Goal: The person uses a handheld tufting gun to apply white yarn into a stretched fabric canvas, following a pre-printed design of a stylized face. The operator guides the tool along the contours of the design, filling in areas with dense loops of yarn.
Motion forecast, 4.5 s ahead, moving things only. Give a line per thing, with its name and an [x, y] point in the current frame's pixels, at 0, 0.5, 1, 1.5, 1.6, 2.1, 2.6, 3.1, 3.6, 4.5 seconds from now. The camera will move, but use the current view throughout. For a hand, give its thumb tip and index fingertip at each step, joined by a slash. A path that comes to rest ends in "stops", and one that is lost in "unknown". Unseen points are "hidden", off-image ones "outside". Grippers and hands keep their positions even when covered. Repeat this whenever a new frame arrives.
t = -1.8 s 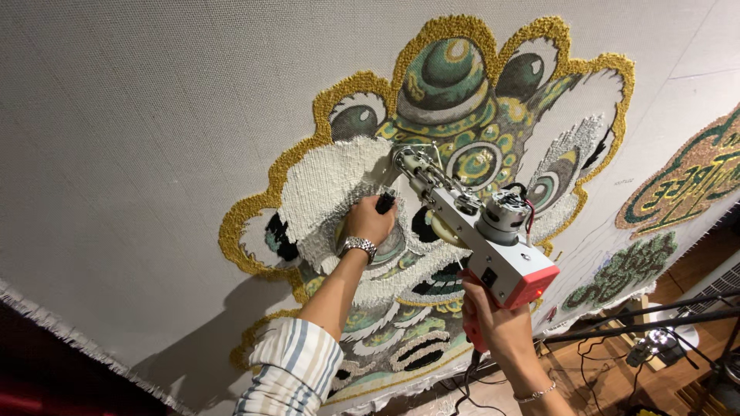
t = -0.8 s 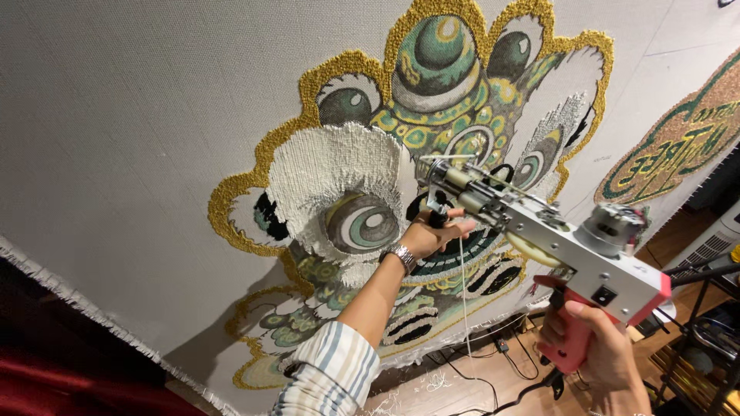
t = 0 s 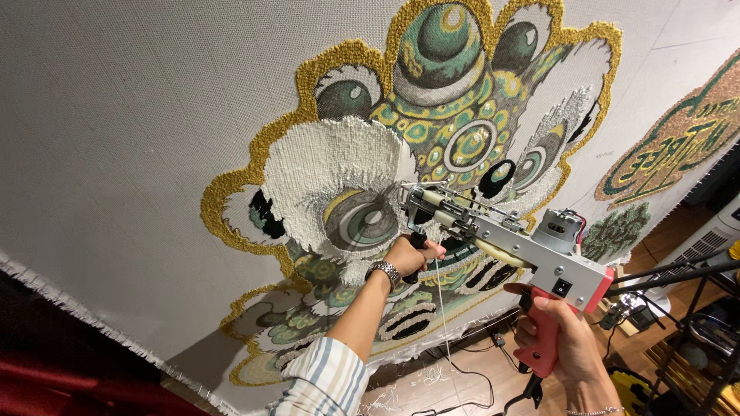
grey and red tufting gun: [523, 252] [511, 241] [464, 237] [462, 233] [462, 231] [463, 224] [456, 220] [467, 210] [477, 204] [471, 198]
white yarn strand: [443, 306] [433, 300] [416, 292] [430, 249] [430, 247] [435, 247] [442, 240] [450, 233] [434, 219] [411, 201]
left hand: [442, 251]/[438, 256] [436, 236]/[426, 241] [411, 221]/[407, 227] [402, 205]/[398, 214] [403, 202]/[395, 220] [403, 196]/[399, 211] [403, 191]/[393, 213] [406, 177]/[398, 196] [410, 174]/[404, 183] [408, 169]/[369, 172]
right hand: [541, 299]/[527, 296] [524, 285]/[496, 278] [454, 278]/[451, 273] [449, 269]/[452, 278] [450, 267]/[452, 273] [451, 265]/[446, 262] [448, 264]/[448, 269] [455, 252]/[453, 256] [464, 250]/[458, 243] [463, 241]/[461, 243]

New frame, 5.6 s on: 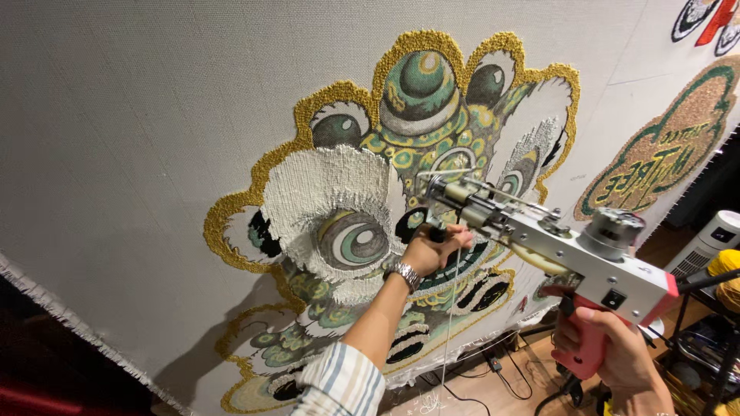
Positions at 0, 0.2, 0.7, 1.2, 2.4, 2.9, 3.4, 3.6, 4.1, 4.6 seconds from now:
grey and red tufting gun: [567, 254] [530, 259] [406, 307] [390, 339] [388, 291] [321, 312] [319, 371] [311, 374] [405, 295] [478, 279]
white yarn strand: [452, 300] [445, 319] hidden hidden [510, 351] [625, 322] [490, 277] [445, 262] [374, 357] [379, 372]
left hand: [468, 234]/[470, 237] [442, 249]/[447, 258] [356, 318]/[358, 329] [341, 345]/[342, 352] [330, 291]/[325, 297] [277, 314]/[271, 335] [265, 355]/[262, 358] [255, 357]/[252, 367] [341, 306]/[353, 312] [391, 302]/[401, 298]
right hand: [582, 308]/[552, 293] [566, 304]/[530, 296] [441, 217]/[439, 182] [404, 204]/[388, 164] [540, 361]/[546, 349] [633, 216]/[626, 213] unknown

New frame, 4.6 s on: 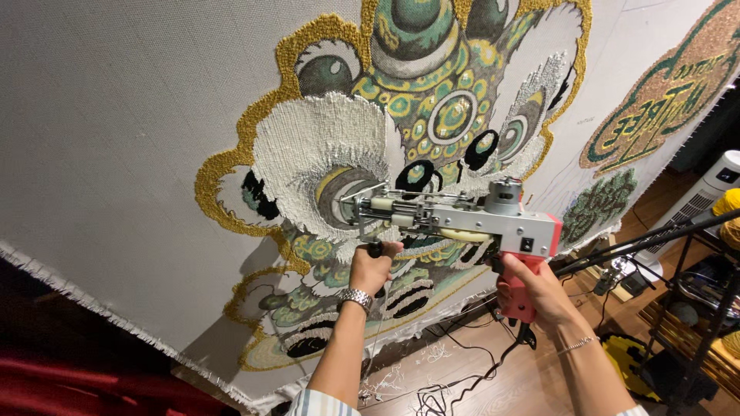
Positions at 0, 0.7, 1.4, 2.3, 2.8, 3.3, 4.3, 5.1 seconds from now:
grey and red tufting gun: [476, 223] [507, 227] [518, 236] [497, 216] [466, 205] [451, 207] [454, 189] [458, 176]
white yarn strand: [382, 318] [406, 305] [425, 294] [422, 271] [411, 267] [405, 261] [407, 255] [411, 229]
left hand: [390, 252]/[400, 248] [414, 239]/[411, 247] [440, 225]/[419, 233] [426, 206]/[407, 216] [398, 199]/[382, 209] [378, 185]/[370, 203] [377, 169]/[367, 184] [378, 155]/[368, 171]
right hand: [506, 258]/[504, 264] [541, 263]/[522, 267] [524, 278]/[519, 278] [504, 255]/[503, 259] [466, 238]/[472, 246] [443, 240]/[449, 249] [443, 222]/[449, 230] [446, 206]/[454, 216]

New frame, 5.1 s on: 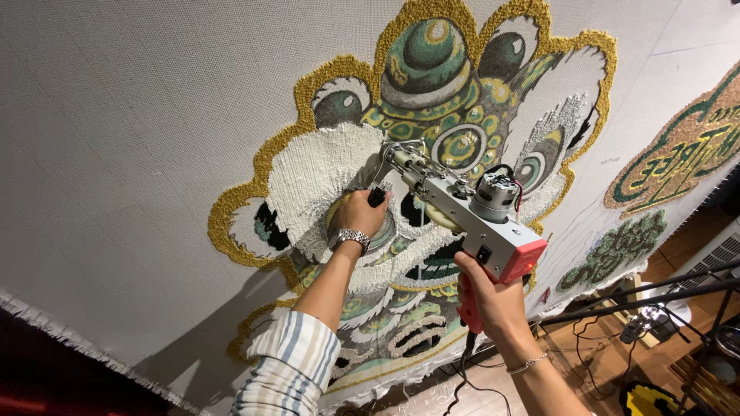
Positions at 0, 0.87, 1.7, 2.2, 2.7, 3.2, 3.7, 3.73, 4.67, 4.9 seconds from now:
grey and red tufting gun: [472, 222] [473, 213] [538, 226] [553, 250] [524, 269] [516, 266] [499, 254] [497, 253] [471, 253] [463, 254]
white yarn strand: [421, 272] [424, 271] [439, 289] [442, 298] [428, 324] [421, 324] [417, 322] [417, 322] [398, 311] [405, 302]
left hand: [390, 194]/[379, 209] [392, 185]/[380, 203] [449, 208]/[453, 213] [457, 225]/[458, 228] [444, 259]/[441, 265] [434, 261]/[427, 267] [427, 253]/[423, 258] [426, 250]/[423, 257] [410, 243]/[404, 248] [408, 235]/[406, 232]
right hand: [459, 256]/[467, 265] [462, 253]/[469, 267] [543, 277]/[540, 272] [562, 300]/[555, 286] [537, 316]/[529, 311] [527, 312]/[516, 309] [503, 296]/[497, 297] [500, 295]/[495, 296] [466, 286]/[466, 288] [454, 286]/[457, 291]

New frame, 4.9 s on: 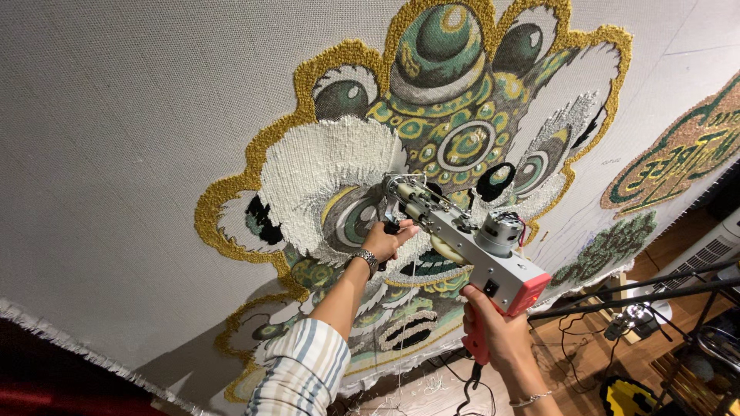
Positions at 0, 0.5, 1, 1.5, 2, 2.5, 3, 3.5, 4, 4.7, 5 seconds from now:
grey and red tufting gun: [474, 254] [471, 253] [466, 253] [505, 268] [558, 281] [530, 283] [518, 277] [494, 263] [475, 259] [461, 256] [459, 255]
white yarn strand: [409, 300] [411, 298] [412, 292] [424, 310] [445, 321] [428, 329] [423, 332] [416, 318] [403, 317] [395, 303] [412, 298]
left hand: [416, 231]/[412, 228] [409, 219]/[409, 221] [404, 218]/[401, 229] [433, 237]/[430, 230] [467, 250]/[466, 255] [444, 263]/[443, 267] [440, 263]/[437, 266] [426, 248]/[420, 256] [411, 248]/[406, 253] [397, 230]/[389, 242] [392, 226]/[383, 236]
right hand: [468, 290]/[469, 294] [460, 287]/[457, 290] [456, 289]/[454, 293] [505, 313]/[501, 308] [574, 335]/[552, 323] [545, 327]/[518, 321] [533, 321]/[507, 315] [496, 304]/[492, 306] [469, 294]/[466, 298] [454, 290]/[447, 294] [451, 288]/[443, 295]

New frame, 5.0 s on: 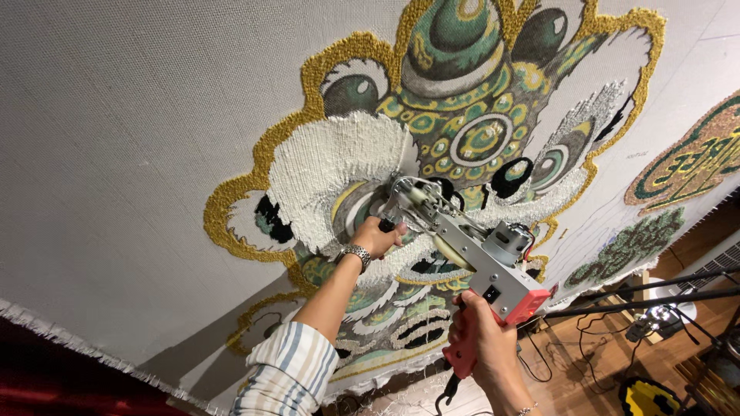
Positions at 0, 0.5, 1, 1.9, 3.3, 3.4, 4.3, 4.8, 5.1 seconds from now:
grey and red tufting gun: [476, 258] [478, 258] [485, 254] [477, 254] [488, 231] [488, 230] [494, 221] stops
white yarn strand: [425, 300] [449, 268] [432, 276] [421, 293] [457, 261] [458, 261] [459, 259] [460, 258] [458, 274]
left hand: [405, 226]/[395, 235] [406, 224]/[386, 225] [410, 220]/[397, 230] [413, 214]/[399, 220] [416, 195]/[403, 207] [417, 194]/[400, 206] [415, 184]/[399, 198] [417, 178]/[397, 194] [418, 176]/[401, 196]
right hand: [468, 294]/[460, 302] [469, 292]/[459, 300] [474, 291]/[462, 297] [468, 297]/[470, 309] [477, 277]/[479, 289] [478, 276]/[480, 286] [480, 267]/[483, 284] [482, 263]/[484, 276] [484, 268]/[486, 278]

